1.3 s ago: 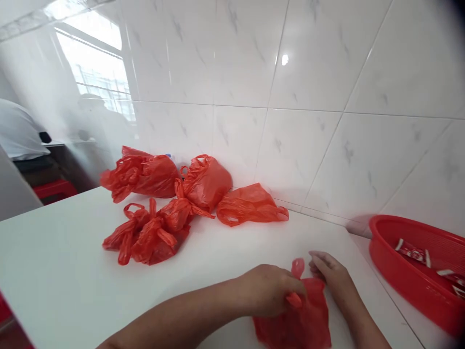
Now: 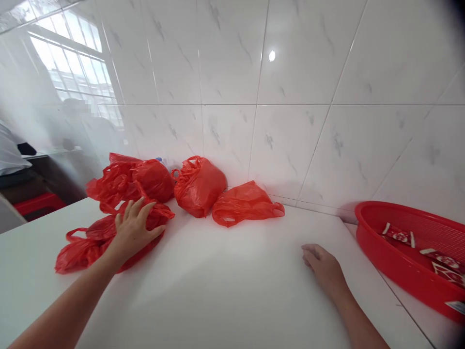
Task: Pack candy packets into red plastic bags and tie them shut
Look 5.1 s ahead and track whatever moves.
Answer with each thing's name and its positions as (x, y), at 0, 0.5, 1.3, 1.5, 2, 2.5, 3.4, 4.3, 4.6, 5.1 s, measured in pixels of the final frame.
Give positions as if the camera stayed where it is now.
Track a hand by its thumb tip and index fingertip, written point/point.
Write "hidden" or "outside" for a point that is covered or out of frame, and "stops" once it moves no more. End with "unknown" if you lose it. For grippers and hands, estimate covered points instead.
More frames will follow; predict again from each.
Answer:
knotted red plastic bag: (132, 240) (154, 222) stops
red plastic bag: (246, 205) (252, 202) (276, 218) (292, 226) (289, 244) (289, 246) (289, 256) (284, 251) (284, 269) (289, 272)
left hand: (163, 223)/(158, 206) (244, 222)/(241, 214) (252, 230)/(246, 220) (251, 234)/(244, 224) (252, 234)/(253, 217) (259, 248)/(258, 236) (250, 226)/(258, 235) (280, 267)/(289, 275) (253, 273)/(275, 251) (269, 269)/(273, 259)
right hand: (306, 252)/(302, 250) (304, 247)/(301, 252) (320, 244)/(318, 236) (330, 238)/(332, 244) (339, 238)/(332, 243) (305, 241)/(304, 236) (342, 246)/(341, 250) unknown

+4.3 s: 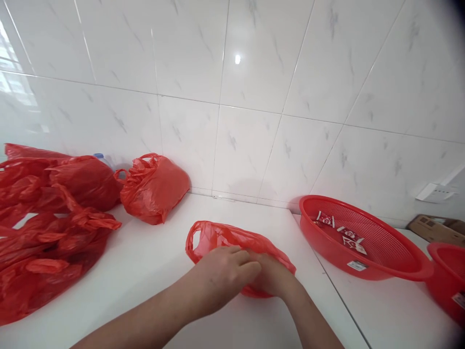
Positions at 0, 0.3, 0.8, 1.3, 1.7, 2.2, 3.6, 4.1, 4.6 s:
red plastic bag: (240, 250) (241, 267) (246, 268) (244, 261) (242, 259) (240, 259) (243, 262) stops
red plastic basket: (360, 240) (360, 240) (360, 240) (360, 240) (358, 243) outside (330, 334) stops
red and white candy packets: (350, 238) (350, 238) (350, 238) (350, 238) (350, 238) (350, 238) hidden hidden (274, 242)
left hand: (237, 267)/(245, 272) (213, 276)/(235, 250) (230, 269)/(234, 258) (216, 246)/(216, 237) (214, 243)/(213, 235) (213, 245)/(213, 235) (214, 249)/(216, 240) (214, 249)/(216, 239) (212, 247)/(213, 234)

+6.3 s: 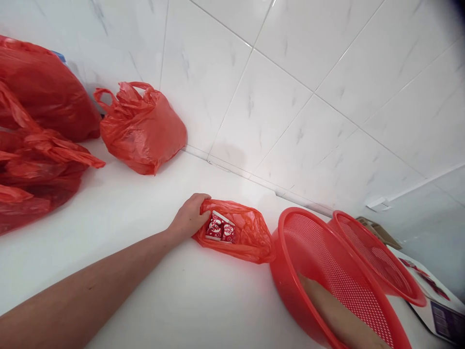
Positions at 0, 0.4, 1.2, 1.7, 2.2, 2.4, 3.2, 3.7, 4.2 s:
red plastic bag: (234, 231) (235, 232) (235, 232) (231, 231) (228, 232) (233, 233) (239, 193) (253, 212) (260, 233)
left hand: (208, 210)/(211, 199) (207, 210)/(211, 199) (207, 208)/(209, 195) (206, 208)/(209, 196) (206, 199)/(202, 194) (210, 201)/(208, 193) (203, 144)/(216, 128) (230, 151)/(225, 146) (234, 172)/(237, 164)

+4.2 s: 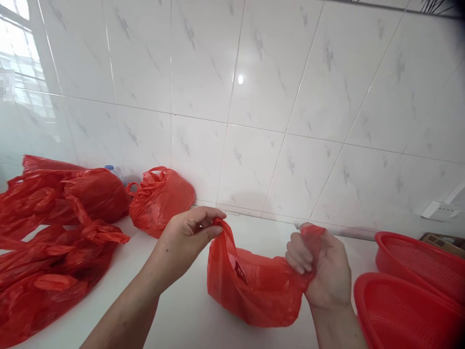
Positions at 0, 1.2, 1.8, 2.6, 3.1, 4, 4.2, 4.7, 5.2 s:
red plastic bag: (254, 286) (253, 289) (249, 288) (268, 300) (134, 235) (43, 268) stops
red bag stuffed with bags: (161, 200) (161, 200) (161, 200) (161, 200) (161, 200) (161, 200) (161, 200) (176, 198) (236, 217)
left hand: (220, 226)/(223, 218) (240, 242)/(239, 248) (235, 247)/(236, 251) (253, 333)/(267, 280) (85, 259)/(121, 242) (101, 234)/(87, 212) (135, 212)/(117, 191) (163, 206)/(160, 200) (211, 244)/(217, 221)
right hand: (316, 228)/(312, 244) (263, 247)/(247, 254) (263, 243)/(254, 239) (275, 252)/(271, 259) unknown

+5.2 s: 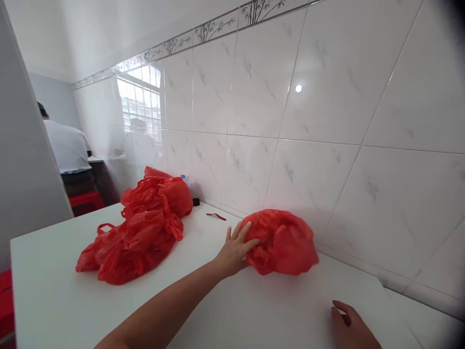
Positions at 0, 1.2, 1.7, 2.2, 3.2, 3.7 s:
red bag stuffed with bags: (280, 242) (293, 247) (289, 244) (293, 245) stops
red plastic bag: hidden (278, 293) (327, 333) outside (325, 339) (322, 339)
left hand: (250, 264)/(258, 241) (271, 258)/(283, 245) (273, 261)/(278, 241) (308, 330)/(316, 302) (302, 274)/(294, 282) outside
right hand: (334, 308)/(333, 305) (272, 308)/(273, 328) outside outside outside outside

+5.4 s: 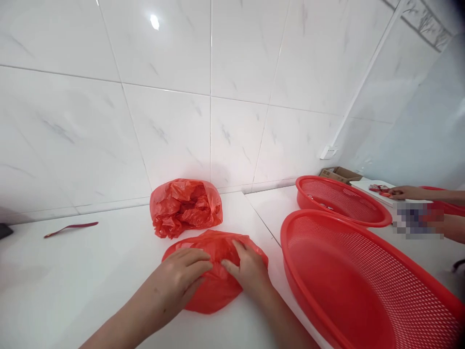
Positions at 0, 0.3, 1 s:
red plastic bag: (214, 269) (204, 284) (204, 278)
right hand: (226, 261)/(232, 241) (227, 261)/(224, 266) (229, 267)/(230, 282)

